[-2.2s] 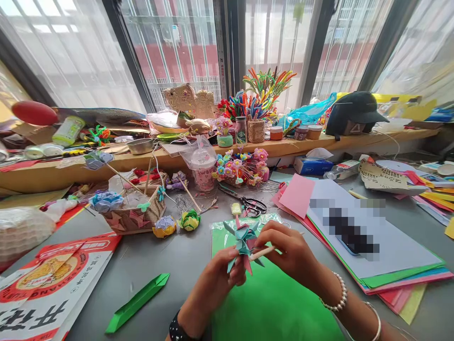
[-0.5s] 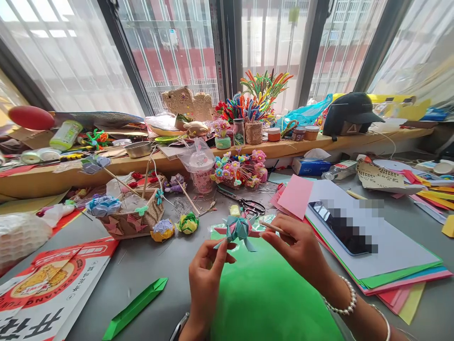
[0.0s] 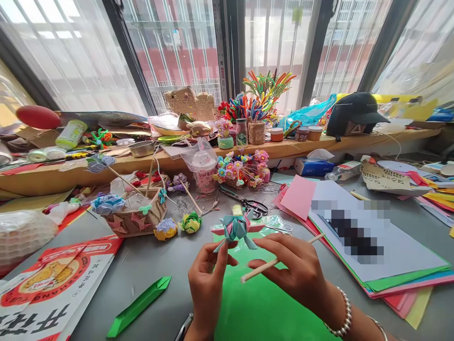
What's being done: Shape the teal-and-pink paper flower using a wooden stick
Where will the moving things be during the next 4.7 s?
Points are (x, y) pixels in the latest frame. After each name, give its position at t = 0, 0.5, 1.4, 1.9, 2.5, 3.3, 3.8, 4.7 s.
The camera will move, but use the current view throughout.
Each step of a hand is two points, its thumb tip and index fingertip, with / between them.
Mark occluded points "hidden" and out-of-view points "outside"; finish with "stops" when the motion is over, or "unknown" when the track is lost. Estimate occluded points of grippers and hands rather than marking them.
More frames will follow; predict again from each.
teal-and-pink paper flower: (236, 228) (243, 235) (238, 232) (237, 232) (236, 233) (235, 229) (238, 231) (242, 255)
thin wooden stick: (283, 257) (283, 255) (285, 237) (281, 235) (286, 244) (282, 242) (286, 239) (276, 247)
left hand: (229, 246)/(228, 247) (233, 249)/(233, 257) (223, 236)/(222, 243) (222, 240)/(222, 243) (234, 241)/(233, 248) (236, 241)/(241, 248) (237, 258)/(247, 248) (251, 256)/(252, 251)
right hand: (254, 260)/(252, 245) (259, 253)/(254, 243) (262, 243)/(262, 228) (261, 237)/(259, 230) (257, 246)/(257, 237) (254, 244)/(256, 244) (259, 241)/(259, 239) (251, 253)/(251, 254)

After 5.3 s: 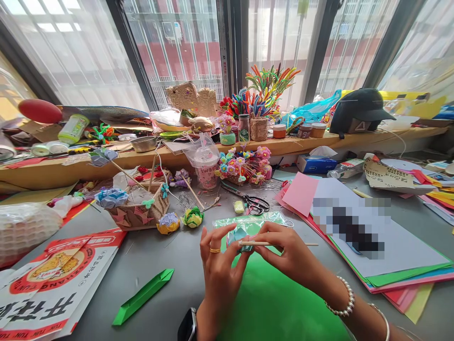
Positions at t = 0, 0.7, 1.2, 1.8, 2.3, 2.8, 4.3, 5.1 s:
teal-and-pink paper flower: (241, 243) (245, 242) (246, 236) (245, 237) (245, 234) (240, 230) (237, 226) (236, 227)
thin wooden stick: (278, 243) (279, 242) (279, 242) (279, 243) (277, 243) (275, 255) (276, 245) (275, 244)
left hand: (245, 247)/(252, 240) (241, 245)/(252, 242) (242, 246)/(252, 243) (240, 244)/(249, 243) (238, 246)/(242, 243) (244, 238)/(251, 240) (245, 246)/(244, 233) (246, 244)/(243, 233)

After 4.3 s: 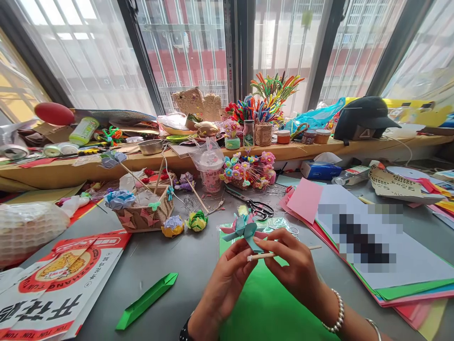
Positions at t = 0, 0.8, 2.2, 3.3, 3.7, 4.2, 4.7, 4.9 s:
thin wooden stick: (284, 252) (282, 251) (280, 263) (276, 258) (274, 262) (280, 258) stops
right hand: (267, 248)/(254, 241) (265, 249)/(252, 241) (264, 256)/(252, 247) (260, 251)/(253, 252) (259, 256)/(255, 260) (263, 256)/(256, 255) (264, 255)/(257, 255) (263, 257)/(254, 251)

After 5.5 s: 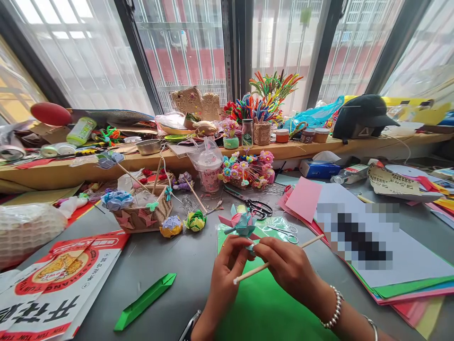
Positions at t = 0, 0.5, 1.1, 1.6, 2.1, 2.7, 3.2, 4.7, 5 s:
teal-and-pink paper flower: (242, 225) (243, 227) (241, 232) (239, 231) (243, 234) (247, 233) (249, 235) stops
thin wooden stick: (279, 258) (278, 259) (281, 252) (279, 251) (281, 244) (280, 248) (282, 246) (279, 252) (279, 251)
left hand: (249, 248)/(251, 246) (251, 248)/(251, 240) (254, 251)/(254, 246) (252, 248)/(252, 245) (255, 250)/(252, 249) (256, 250)/(250, 244) (256, 249)/(253, 245) (251, 256)/(253, 247) (253, 253)/(241, 246)
right hand: (262, 253)/(254, 253) (265, 252)/(253, 249) (267, 246)/(256, 251) (263, 245)/(252, 244) (263, 242)/(254, 245) (262, 246)/(257, 252) (260, 246)/(259, 252) (263, 249)/(255, 256) (265, 248)/(255, 253)

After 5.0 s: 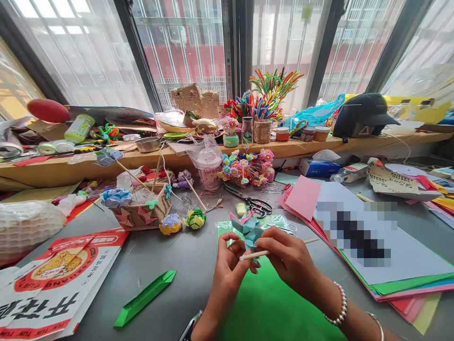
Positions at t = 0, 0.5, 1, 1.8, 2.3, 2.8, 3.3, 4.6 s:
thin wooden stick: (279, 248) (284, 242) (282, 242) (282, 250) (283, 249) (284, 261) (282, 260) (286, 240)
left hand: (253, 250)/(241, 243) (259, 251)/(249, 241) (251, 249)/(248, 245) (251, 251)/(253, 252) (252, 251)/(241, 233) (253, 248)/(249, 233) (254, 250)/(251, 236) (257, 248)/(252, 236)
right hand: (264, 245)/(255, 250) (262, 238)/(264, 251) (262, 245)/(256, 240) (267, 245)/(259, 253) (266, 249)/(258, 246) (268, 251)/(259, 248) (266, 250)/(258, 251) (264, 237)/(262, 243)

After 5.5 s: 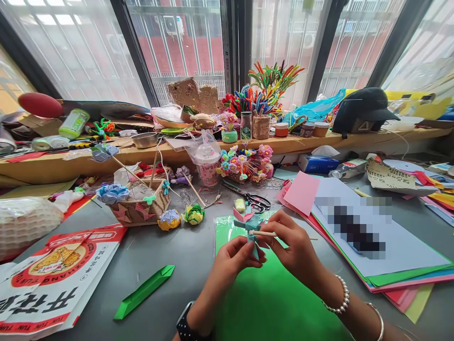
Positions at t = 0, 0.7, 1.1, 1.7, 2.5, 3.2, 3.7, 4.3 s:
left hand: (255, 243)/(259, 248) (260, 246)/(255, 255) (257, 247)/(256, 254) (256, 244)/(249, 245) (255, 244)/(243, 239) (257, 246)/(249, 236) (257, 246)/(250, 235) (253, 244)/(246, 234)
right hand: (263, 233)/(258, 237) (263, 231)/(262, 236) (257, 241)/(261, 236) (258, 235)/(261, 239) (258, 234)/(261, 238) (264, 231)/(260, 233) (264, 232)/(262, 234) (259, 240)/(258, 233)

